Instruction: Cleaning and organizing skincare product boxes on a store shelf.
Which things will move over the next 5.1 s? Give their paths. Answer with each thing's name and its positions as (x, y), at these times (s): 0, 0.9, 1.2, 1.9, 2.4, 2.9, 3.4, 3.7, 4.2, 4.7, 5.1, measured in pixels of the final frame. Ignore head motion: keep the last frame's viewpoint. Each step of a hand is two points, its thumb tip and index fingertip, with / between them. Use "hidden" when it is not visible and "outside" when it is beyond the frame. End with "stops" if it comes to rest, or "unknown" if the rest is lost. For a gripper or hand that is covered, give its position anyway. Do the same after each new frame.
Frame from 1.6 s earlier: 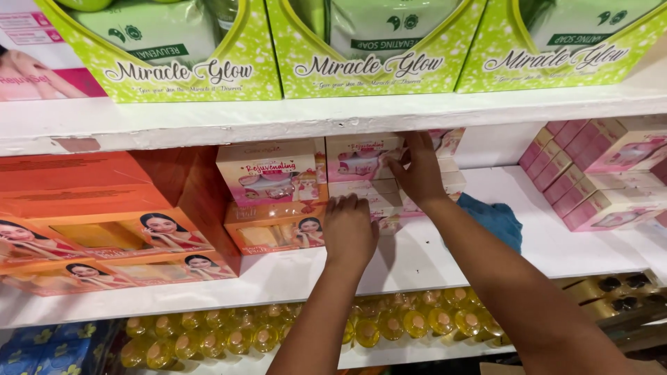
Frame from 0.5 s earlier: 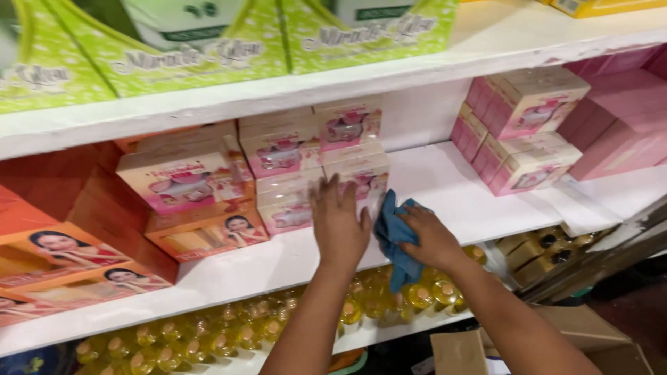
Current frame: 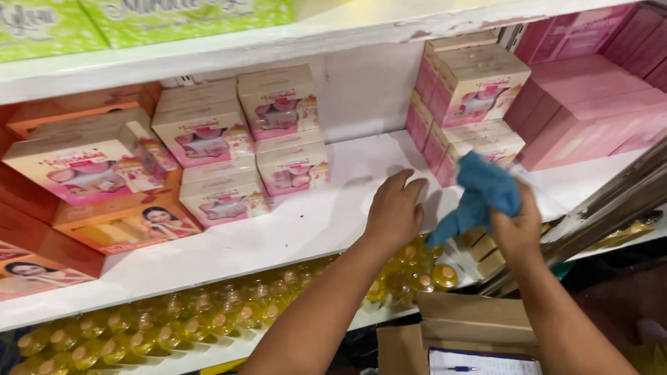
blue cleaning cloth: (479, 194) (486, 165) (450, 180) (297, 194) (178, 218) (166, 215) (177, 208) (281, 183) (299, 204) (253, 220) (300, 216)
pink and cream skincare box: (494, 152) (449, 168) (405, 183) (314, 197) (275, 212) (255, 194) (259, 191) (264, 207) (271, 207) (251, 193) (261, 212)
left hand: (417, 209)/(423, 182) (449, 182)/(429, 150) (406, 190)/(389, 170) (317, 211)/(301, 183) (235, 210)/(246, 195) (192, 191)/(213, 182) (207, 194)/(221, 191) (220, 202)/(227, 199) (231, 207)/(242, 196) (237, 209)/(220, 201) (226, 224)/(220, 199)
right hand: (495, 203)/(505, 177) (489, 172)/(499, 148) (456, 187)/(454, 162) (339, 199)/(324, 170) (248, 224)/(236, 190) (237, 232)/(219, 196) (246, 229)/(229, 190) (318, 179)/(326, 153) (326, 183)/(339, 169) (278, 209)/(303, 188) (315, 197)/(320, 182)

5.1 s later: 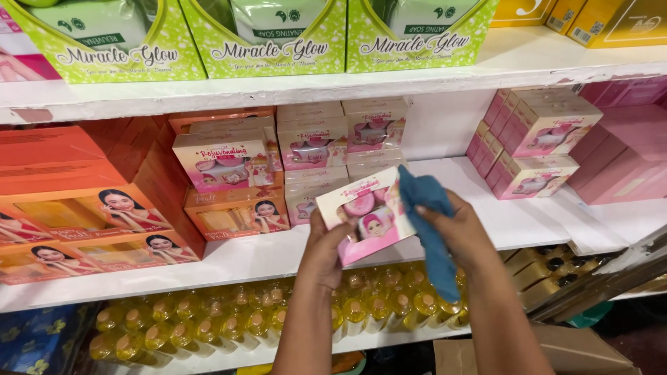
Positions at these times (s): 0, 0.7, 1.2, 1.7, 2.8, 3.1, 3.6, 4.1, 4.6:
blue cleaning cloth: (429, 219) (420, 248) (439, 223) (444, 246) (410, 215) (406, 217) (442, 206) (538, 151) (578, 112)
pink and cream skincare box: (369, 216) (389, 212) (390, 229) (383, 222) (383, 194) (381, 195) (369, 183) stops
pink and cream skincare box: (557, 128) (557, 128) (557, 128) (557, 128) (557, 128) (557, 128) (557, 128) (557, 128) (543, 123)
left hand: (354, 222)/(336, 201) (355, 205)/(352, 209) (359, 217)/(357, 214) (371, 212)/(349, 205) (365, 215)/(357, 205) (361, 216)/(362, 208) (368, 215)/(366, 206) (459, 188)/(472, 173) (546, 142)/(546, 93)
right hand: (421, 207)/(420, 195) (410, 208)/(386, 195) (410, 214)/(388, 210) (429, 242)/(421, 205) (407, 206)/(414, 192) (402, 208)/(415, 195) (447, 196)/(455, 190) (538, 167)/(559, 151) (580, 118)/(602, 98)

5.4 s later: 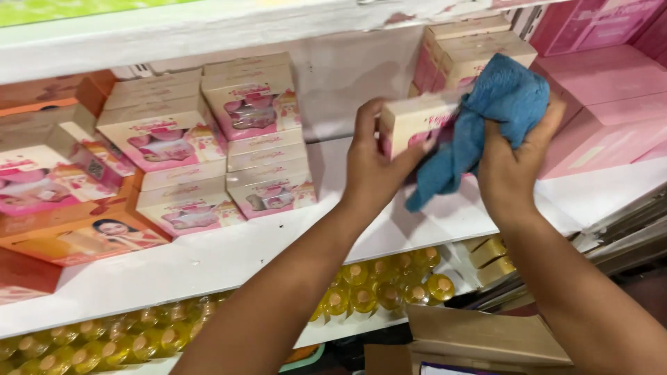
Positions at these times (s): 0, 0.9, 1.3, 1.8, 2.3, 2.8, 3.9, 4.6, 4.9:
blue cleaning cloth: (492, 117) (230, 240) (218, 246) (153, 255) (141, 269) (253, 230) (210, 267) (274, 302) (316, 249)
pink and cream skincare box: (427, 125) (235, 243) (211, 245) (194, 222) (194, 235) (201, 244) (193, 251) (194, 233) (221, 248)
left hand: (427, 145)/(393, 101) (220, 256)/(187, 231) (192, 263)/(165, 231) (145, 254)/(122, 237) (149, 253)/(144, 227) (127, 247)/(145, 235) (144, 254)/(145, 250) (145, 241)/(146, 234) (177, 241)/(180, 232)
right hand: (492, 115)/(527, 94) (255, 237)/(238, 210) (236, 239)/(216, 211) (170, 300)/(128, 253) (162, 294)/(116, 247) (247, 233)/(273, 193) (195, 287)/(216, 237) (267, 259)/(269, 237) (281, 239)/(269, 229)

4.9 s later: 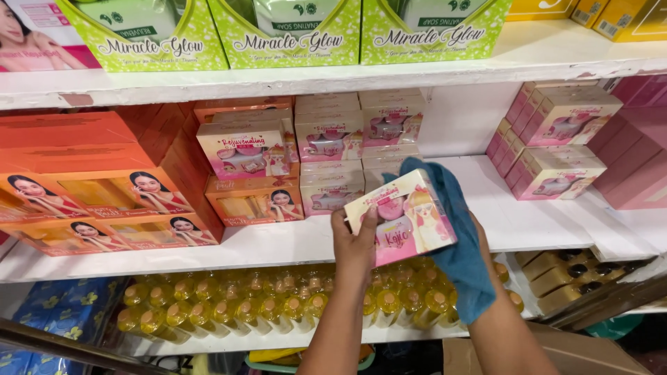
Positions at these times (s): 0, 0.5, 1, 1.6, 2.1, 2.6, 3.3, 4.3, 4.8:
blue cleaning cloth: (459, 234) (446, 267) (485, 180) (449, 147) (450, 145) (527, 156) (607, 191) (517, 198) (433, 190)
pink and cream skincare box: (400, 219) (389, 223) (432, 167) (410, 127) (407, 129) (394, 129) stops
pink and cream skincare box: (561, 176) (561, 176) (561, 176) (561, 176) (561, 176) (561, 176) (582, 176) (502, 180) (443, 202)
left hand: (371, 209)/(359, 206) (370, 209)/(349, 201) (421, 166)/(386, 141) (391, 163)/(374, 143) (388, 166)/(375, 145) (418, 170)/(417, 158) (548, 196)/(546, 169) (505, 191)/(483, 178) (426, 223)/(414, 204)
right hand: (432, 223)/(412, 217) (451, 217)/(419, 214) (462, 176)/(469, 140) (434, 133)/(447, 107) (437, 132)/(457, 111) (518, 161)/(553, 138) (617, 184)/(641, 179) (529, 185)/(538, 174) (427, 215)/(429, 185)

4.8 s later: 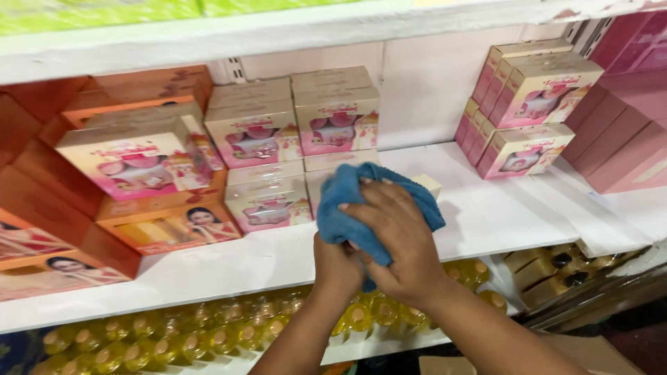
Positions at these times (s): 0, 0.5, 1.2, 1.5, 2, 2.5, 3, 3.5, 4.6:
blue cleaning cloth: (365, 203) (282, 229) (229, 235) (284, 203) (281, 216) (302, 252) (323, 228) (323, 267) (350, 312)
pink and cream skincare box: (391, 208) (279, 250) (245, 221) (237, 251) (228, 263) (234, 234) (245, 246) (268, 262) (297, 240)
left hand: (373, 236)/(359, 213) (285, 268)/(269, 226) (214, 241)/(205, 214) (227, 250)/(219, 223) (209, 256)/(208, 225) (191, 246)/(203, 233) (240, 279)/(221, 242) (211, 263)/(241, 241) (263, 257)/(268, 244)
right hand: (362, 235)/(357, 198) (278, 264)/(259, 235) (211, 285)/(202, 246) (266, 218)/(285, 176) (260, 226)/(281, 181) (275, 262)/(305, 227) (316, 218)/(333, 196) (321, 226)/(298, 197) (325, 252)/(299, 230)

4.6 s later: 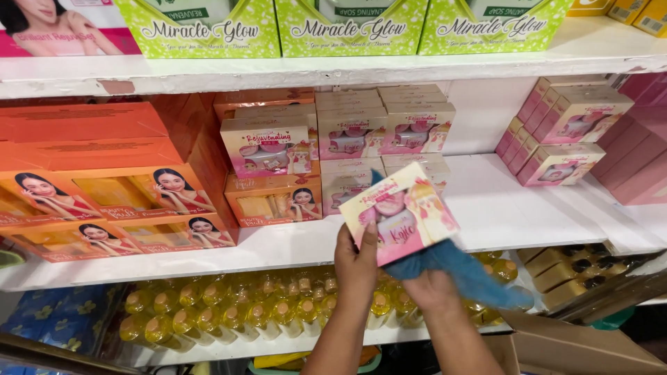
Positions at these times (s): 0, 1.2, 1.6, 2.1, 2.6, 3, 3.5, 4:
blue cleaning cloth: (453, 267) (417, 188) (395, 160) (404, 159) (481, 151) (503, 201) (580, 201) (590, 187)
pink and cream skincare box: (398, 215) (385, 165) (361, 141) stops
left hand: (372, 225)/(368, 218) (362, 176)/(336, 132) (349, 155)/(338, 133) (360, 177)/(351, 150) (389, 185)/(387, 157) (470, 206)/(482, 188) (536, 195)/(549, 175) (551, 182)/(568, 150)
right hand: (435, 221)/(408, 204) (407, 180)/(427, 148) (387, 151)/(405, 133) (404, 153)/(409, 134) (481, 162)/(506, 136) (505, 214)/(507, 194) (593, 205)/(595, 193) (601, 188)/(610, 177)

